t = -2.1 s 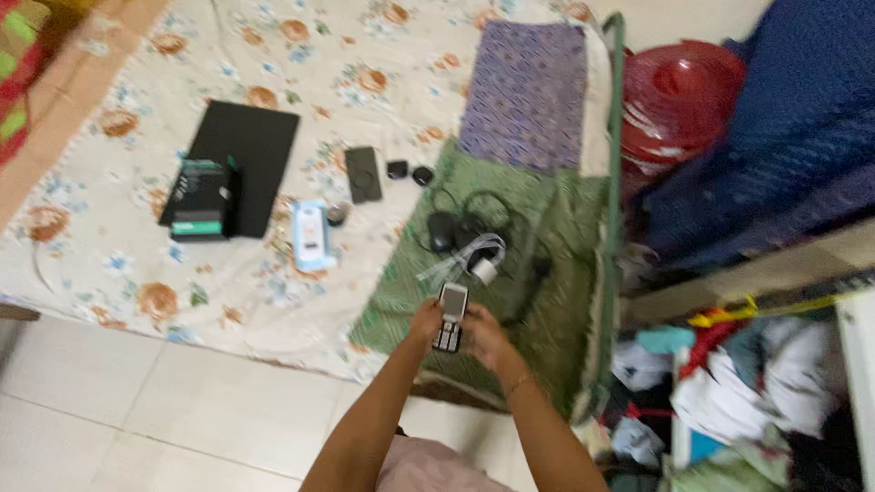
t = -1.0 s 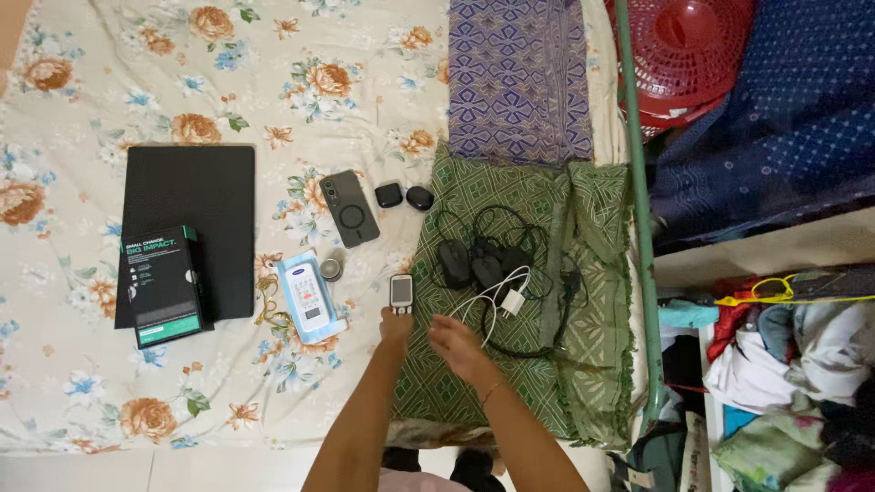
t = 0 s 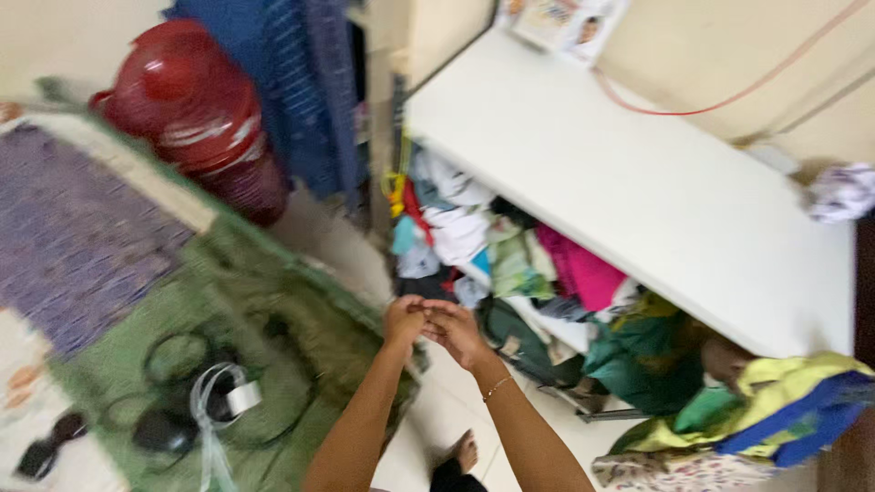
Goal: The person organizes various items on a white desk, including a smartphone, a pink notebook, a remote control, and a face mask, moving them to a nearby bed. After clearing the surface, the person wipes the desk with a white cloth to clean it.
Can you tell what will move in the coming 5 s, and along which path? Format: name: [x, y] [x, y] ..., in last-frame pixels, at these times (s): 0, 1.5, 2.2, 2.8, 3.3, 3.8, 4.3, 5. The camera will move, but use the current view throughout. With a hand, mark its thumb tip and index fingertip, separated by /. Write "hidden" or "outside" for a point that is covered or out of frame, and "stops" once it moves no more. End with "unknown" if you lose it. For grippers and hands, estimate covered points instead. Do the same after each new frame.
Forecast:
crumpled white paper: [841, 191] [841, 191] [841, 191] [841, 191] [815, 169] [799, 173] [714, 159] [714, 181]
crumpled white paper: hidden hidden hidden hidden hidden hidden [767, 187] [804, 161]
left hand: [427, 310]/[427, 305] [781, 148]/[775, 152] [814, 154]/[808, 112] [756, 133]/[760, 140] [712, 115]/[717, 89] [742, 92]/[740, 81] [799, 90]/[771, 93] [806, 109]/[781, 104]
right hand: [431, 313]/[426, 306] [814, 148]/[814, 146] [874, 107]/[848, 121] outside/[858, 81] outside [846, 148]/outside [803, 127]/[807, 106] [813, 158]/[830, 142]

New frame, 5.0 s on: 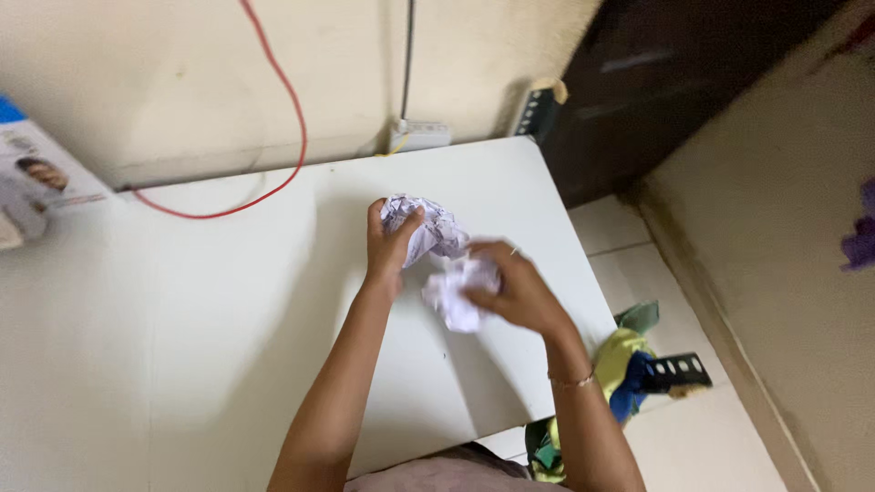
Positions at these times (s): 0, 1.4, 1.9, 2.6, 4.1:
crumpled white paper: [425, 227] outside outside outside outside
left hand: [422, 210]/[399, 198] outside outside outside outside
right hand: [465, 294]/[467, 254] outside outside outside outside

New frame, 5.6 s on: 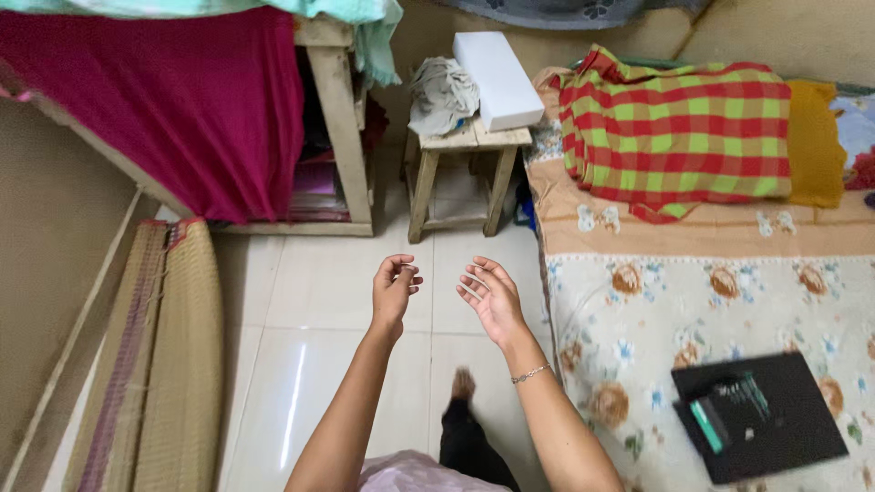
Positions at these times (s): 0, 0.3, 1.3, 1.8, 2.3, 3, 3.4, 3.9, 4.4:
white cloth: [442, 96] [442, 96] [448, 120] [359, 106] outside outside outside hidden hidden
left hand: [409, 267]/[412, 260] [433, 206]/[433, 202] [415, 184]/[411, 184] [342, 261]/[330, 270] outside outside outside unknown
right hand: [478, 271]/[476, 261] [488, 198]/[484, 191] [464, 131]/[469, 129] [313, 99]/[306, 99] outside outside outside unknown

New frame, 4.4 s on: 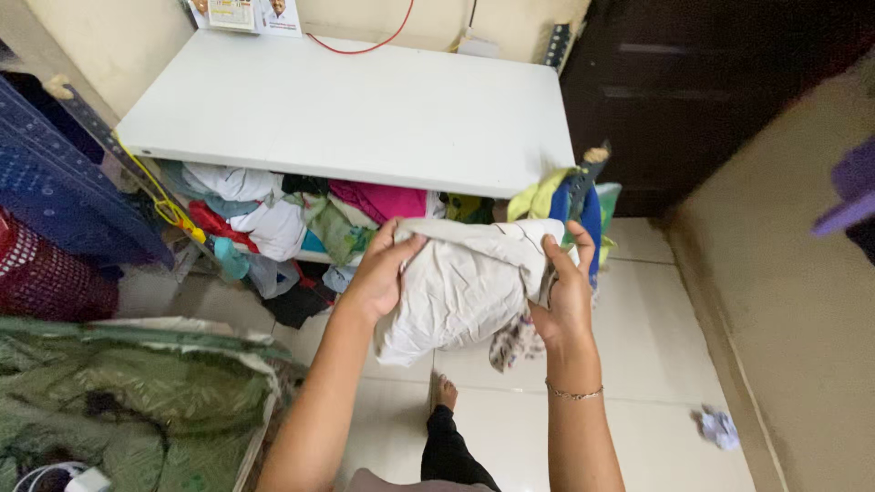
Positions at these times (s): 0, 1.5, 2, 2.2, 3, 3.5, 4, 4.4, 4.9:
white cloth: [465, 284] [473, 109] [463, 117] [468, 99] [511, 113] [534, 125] [537, 76] [537, 47] [489, 48]
left hand: [420, 237]/[420, 219] [473, 89]/[470, 89] [451, 124]/[463, 100] [463, 90]/[459, 81] [449, 108]/[460, 101] [461, 88]/[457, 79] [451, 84]/[448, 79] [447, 80]/[444, 71] [449, 71]/[443, 63]
right hand: [548, 245]/[563, 229] [520, 72]/[527, 71] [463, 141]/[467, 113] [495, 117]/[493, 103] [472, 135]/[482, 114] [503, 138]/[522, 113] [507, 79]/[525, 64] [504, 49]/[522, 34] [459, 63]/[472, 40]

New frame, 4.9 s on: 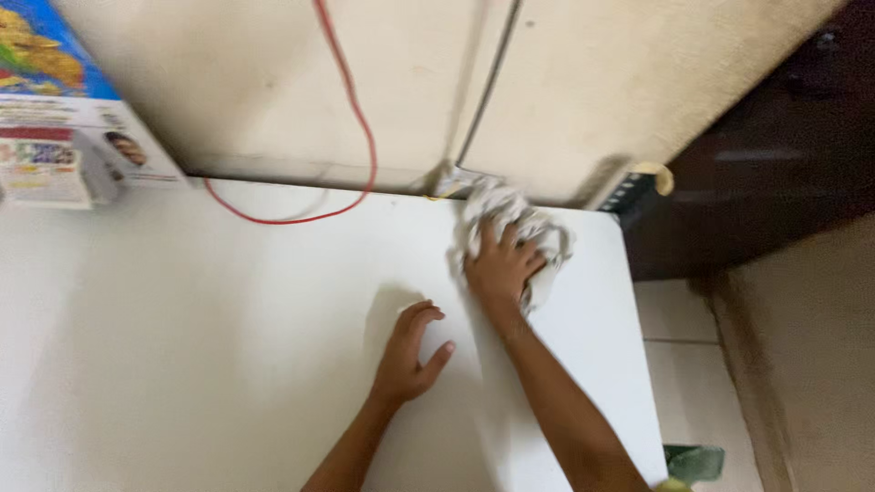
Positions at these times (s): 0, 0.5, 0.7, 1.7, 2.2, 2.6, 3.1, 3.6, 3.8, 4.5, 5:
white cloth: [514, 238] [424, 233] [426, 226] [401, 283] [379, 258] [340, 280] [340, 283] [339, 282] [336, 283] [319, 282] [465, 277]
red cable: [372, 157] [372, 157] [372, 157] [372, 157] [372, 157] [372, 157] [425, 150] [427, 88] [490, 98] [428, 159] [428, 159]
left hand: [450, 343]/[439, 314] [417, 314]/[404, 293] [393, 300]/[379, 279] [372, 308]/[369, 279] [340, 271]/[337, 246] [308, 287]/[295, 254] [317, 296]/[312, 263] [311, 292]/[310, 263] [312, 298]/[309, 265] [306, 290]/[305, 258] [437, 294]/[441, 258]
right hand: [462, 255]/[486, 217] [390, 255]/[390, 215] [394, 247]/[392, 211] [384, 307]/[382, 268] [353, 266]/[362, 226] [314, 274]/[336, 224] [371, 152]/[373, 154] [413, 187]/[426, 173] [406, 183]/[427, 172] [304, 299]/[309, 264] [444, 280]/[467, 257]

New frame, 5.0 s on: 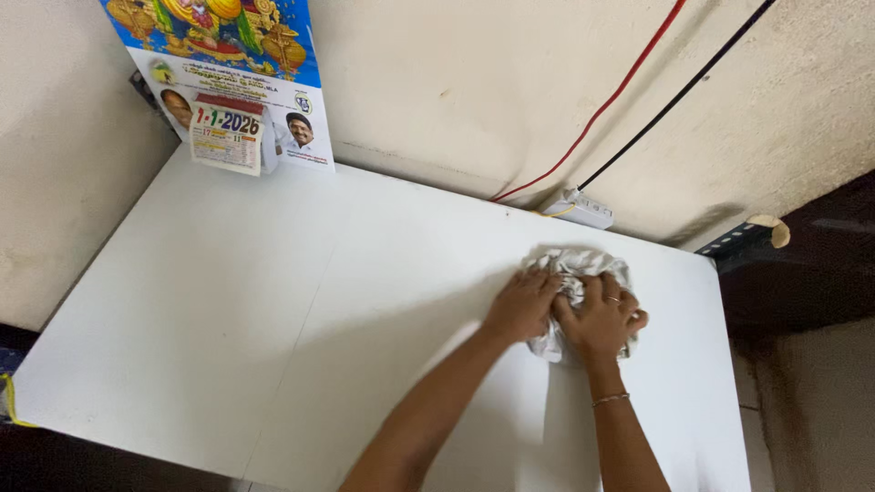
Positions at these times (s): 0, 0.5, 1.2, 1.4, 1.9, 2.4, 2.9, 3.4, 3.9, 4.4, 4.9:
white cloth: [577, 298] [502, 266] [358, 239] [345, 254] [475, 270] [773, 469] [568, 342] [470, 366] outside [520, 471] outside
left hand: [544, 309]/[554, 275] [475, 271]/[473, 241] [340, 262]/[326, 231] [324, 279]/[310, 247] [457, 275]/[453, 246] [653, 372]/[661, 354] [501, 308]/[506, 292] [472, 347]/[476, 325] outside [498, 469]/[496, 452] outside
right hand: [556, 296]/[581, 278] [479, 267]/[495, 233] [331, 249]/[342, 212] [321, 268]/[327, 233] [461, 262]/[469, 245] [793, 432]/[810, 429] [524, 333]/[548, 314] [469, 356]/[479, 328] outside [512, 485]/[525, 449] outside

